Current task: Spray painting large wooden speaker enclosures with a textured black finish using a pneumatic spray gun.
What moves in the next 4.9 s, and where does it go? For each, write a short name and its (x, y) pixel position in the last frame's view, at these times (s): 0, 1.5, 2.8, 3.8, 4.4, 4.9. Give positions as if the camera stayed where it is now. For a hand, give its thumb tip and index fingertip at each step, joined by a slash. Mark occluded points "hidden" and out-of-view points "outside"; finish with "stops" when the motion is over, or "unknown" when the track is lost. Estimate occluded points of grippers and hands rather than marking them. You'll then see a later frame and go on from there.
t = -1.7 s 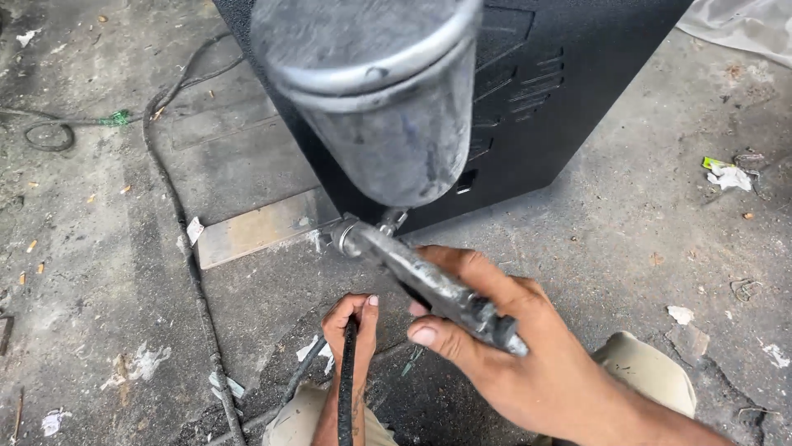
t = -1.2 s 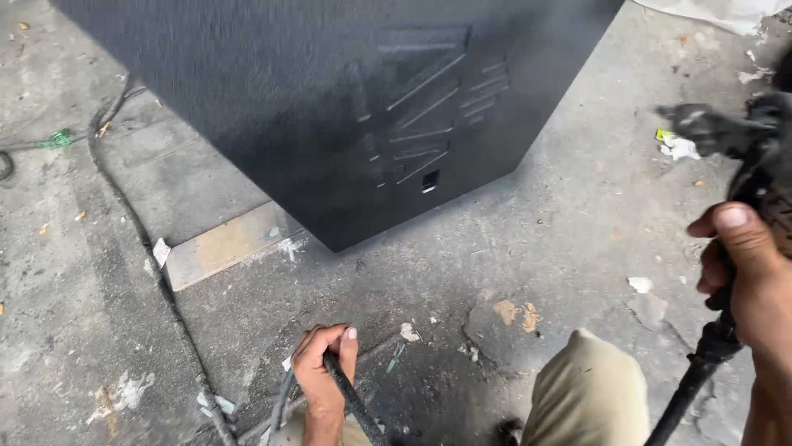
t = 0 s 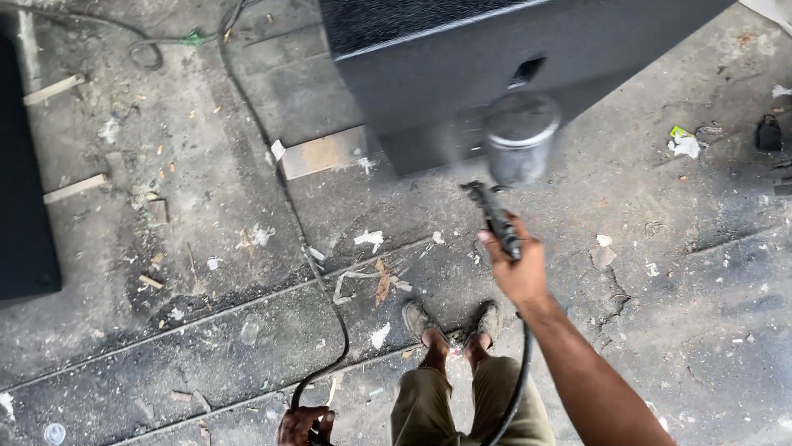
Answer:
metal spray gun with paint cup: (501, 186) (696, 135) outside (477, 163) outside (619, 143)
long black air hose: (309, 421) (437, 440) (492, 422) outside (484, 426) (395, 432)
left hand: (330, 413)/(329, 411) (397, 392)/(399, 403) (436, 379)/(429, 374) (340, 409)/(341, 410) (431, 367)/(424, 363) (377, 379)/(375, 381)
right hand: (482, 238)/(499, 218) (656, 184)/(675, 168) (775, 136)/outside (478, 230)/(485, 209) (765, 148)/(791, 152) (597, 210)/(616, 179)

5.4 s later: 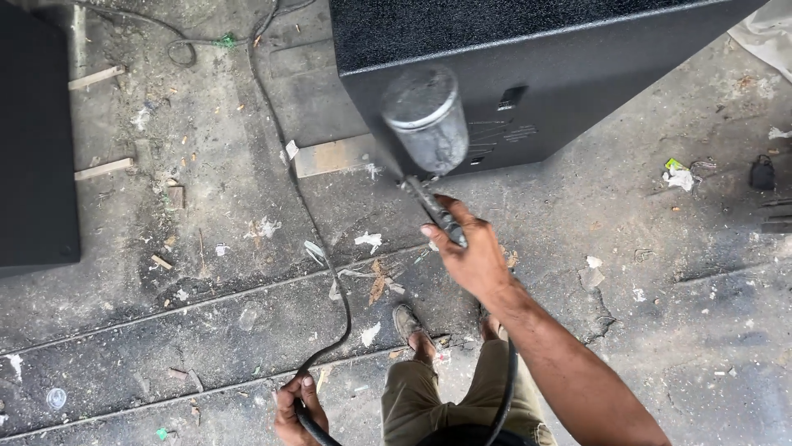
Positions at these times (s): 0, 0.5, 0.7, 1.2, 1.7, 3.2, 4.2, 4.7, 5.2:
metal spray gun with paint cup: (427, 173) (692, 149) outside (629, 158) (410, 168) (400, 169) outside (469, 157) (524, 148)
long black air hose: (316, 429) (399, 405) (442, 403) (374, 407) (309, 430) (312, 426) (452, 395) (331, 412) (339, 409)
left hand: (307, 380)/(303, 380) (388, 352)/(381, 346) (407, 348)/(399, 341) (358, 350)/(358, 351) (302, 383)/(302, 384) (297, 371)/(296, 371) (398, 337)/(395, 331) (320, 354)/(317, 353) (332, 356)/(328, 355)
right hand: (432, 233)/(436, 204) (642, 202)/(662, 188) (731, 172)/(759, 177) (592, 216)/(613, 194) (414, 236)/(418, 202) (412, 240)/(413, 203) outside (471, 236)/(476, 193) (505, 219)/(518, 193)

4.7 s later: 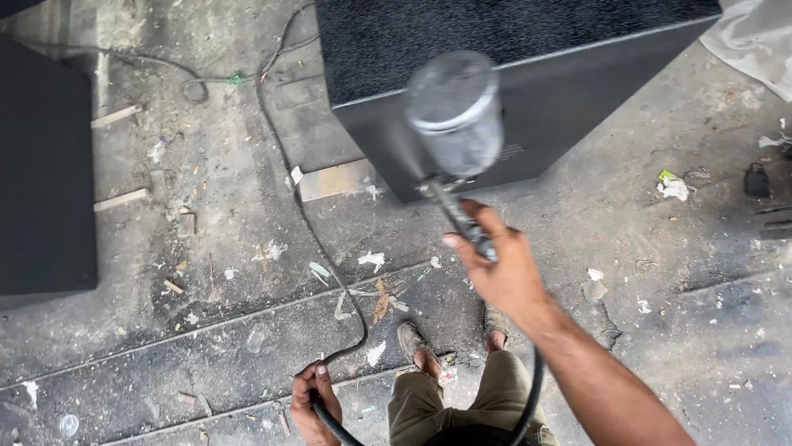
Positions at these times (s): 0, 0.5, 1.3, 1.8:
metal spray gun with paint cup: (452, 176) (500, 166) (745, 123) (366, 177)
long black air hose: (334, 426) (342, 423) (415, 414) (306, 435)
left hand: (323, 369)/(320, 368) (334, 371)/(331, 370) (376, 348)/(374, 364) (297, 385)/(293, 383)
right hand: (456, 247)/(460, 208) (486, 231)/(498, 206) (682, 180)/(718, 183) (377, 245)/(378, 208)

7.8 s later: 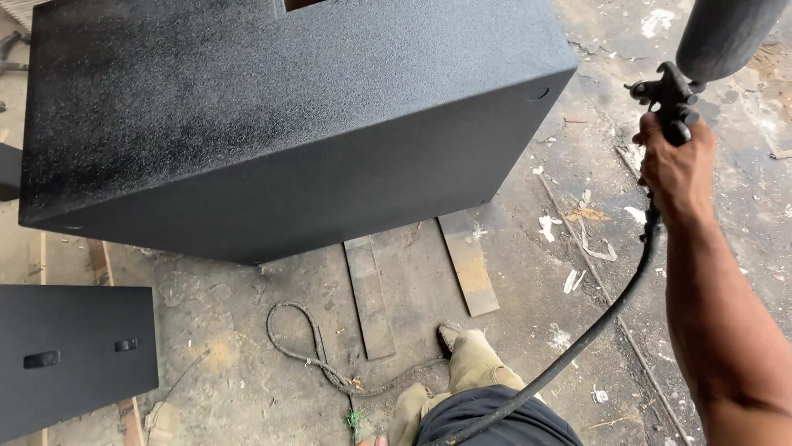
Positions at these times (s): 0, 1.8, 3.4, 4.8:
metal spray gun with paint cup: (681, 87) (14, 227) (608, 159) (548, 204)
long black air hose: hidden (347, 346) (528, 387) (501, 393)
right hand: (648, 115)/(655, 111) (25, 274)/(41, 242) (590, 180)/(582, 195) (533, 218)/(530, 228)

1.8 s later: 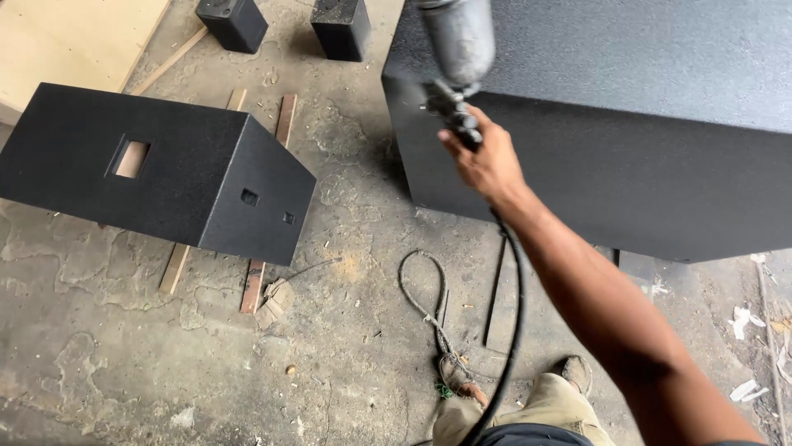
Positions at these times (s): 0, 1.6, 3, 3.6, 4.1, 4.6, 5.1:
metal spray gun with paint cup: (458, 87) outside outside outside (710, 302) (715, 316) (634, 287)
long black air hose: (516, 334) outside outside outside outside outside outside
left hand: (474, 414)/(469, 425) (562, 407)/(558, 410) (519, 418)/(510, 418) (514, 416)/(508, 417) (462, 397)/(461, 409) (459, 397)/(456, 408) (459, 404)/(460, 413)
right hand: (441, 135)/(452, 111) outside (791, 312)/(779, 320) (782, 329)/(781, 331) (688, 311)/(704, 310) (692, 320)/(698, 321) (618, 299)/(627, 294)

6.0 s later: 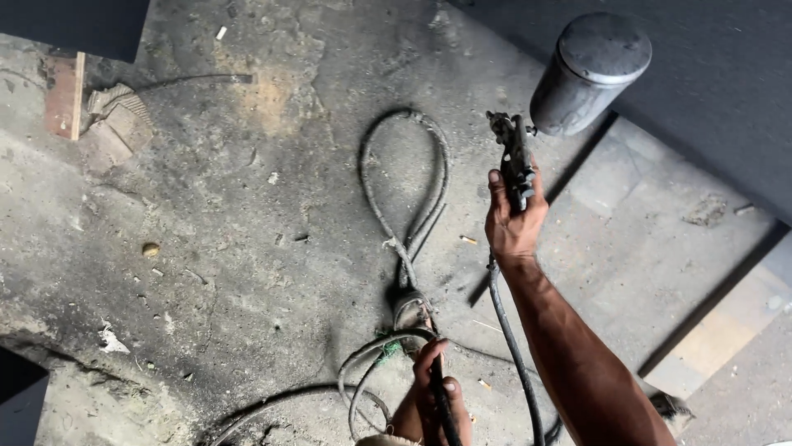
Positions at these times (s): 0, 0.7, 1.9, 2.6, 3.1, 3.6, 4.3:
metal spray gun with paint cup: (530, 130) (541, 166) (569, 188) (756, 338) outside outside (640, 239)
long black air hose: (439, 390) (430, 338) (479, 295) (578, 380) (550, 372) (485, 321) (393, 246)
left hand: (445, 380)/(437, 345) (452, 268)/(458, 277) (504, 254)/(502, 259) (599, 322)/(593, 320) (552, 303)/(550, 302) unknown
right hand: (495, 173)/(522, 151) (502, 214)/(536, 171) (521, 200)/(528, 202) (695, 330)/(698, 335) outside outside (587, 264)/(601, 258)

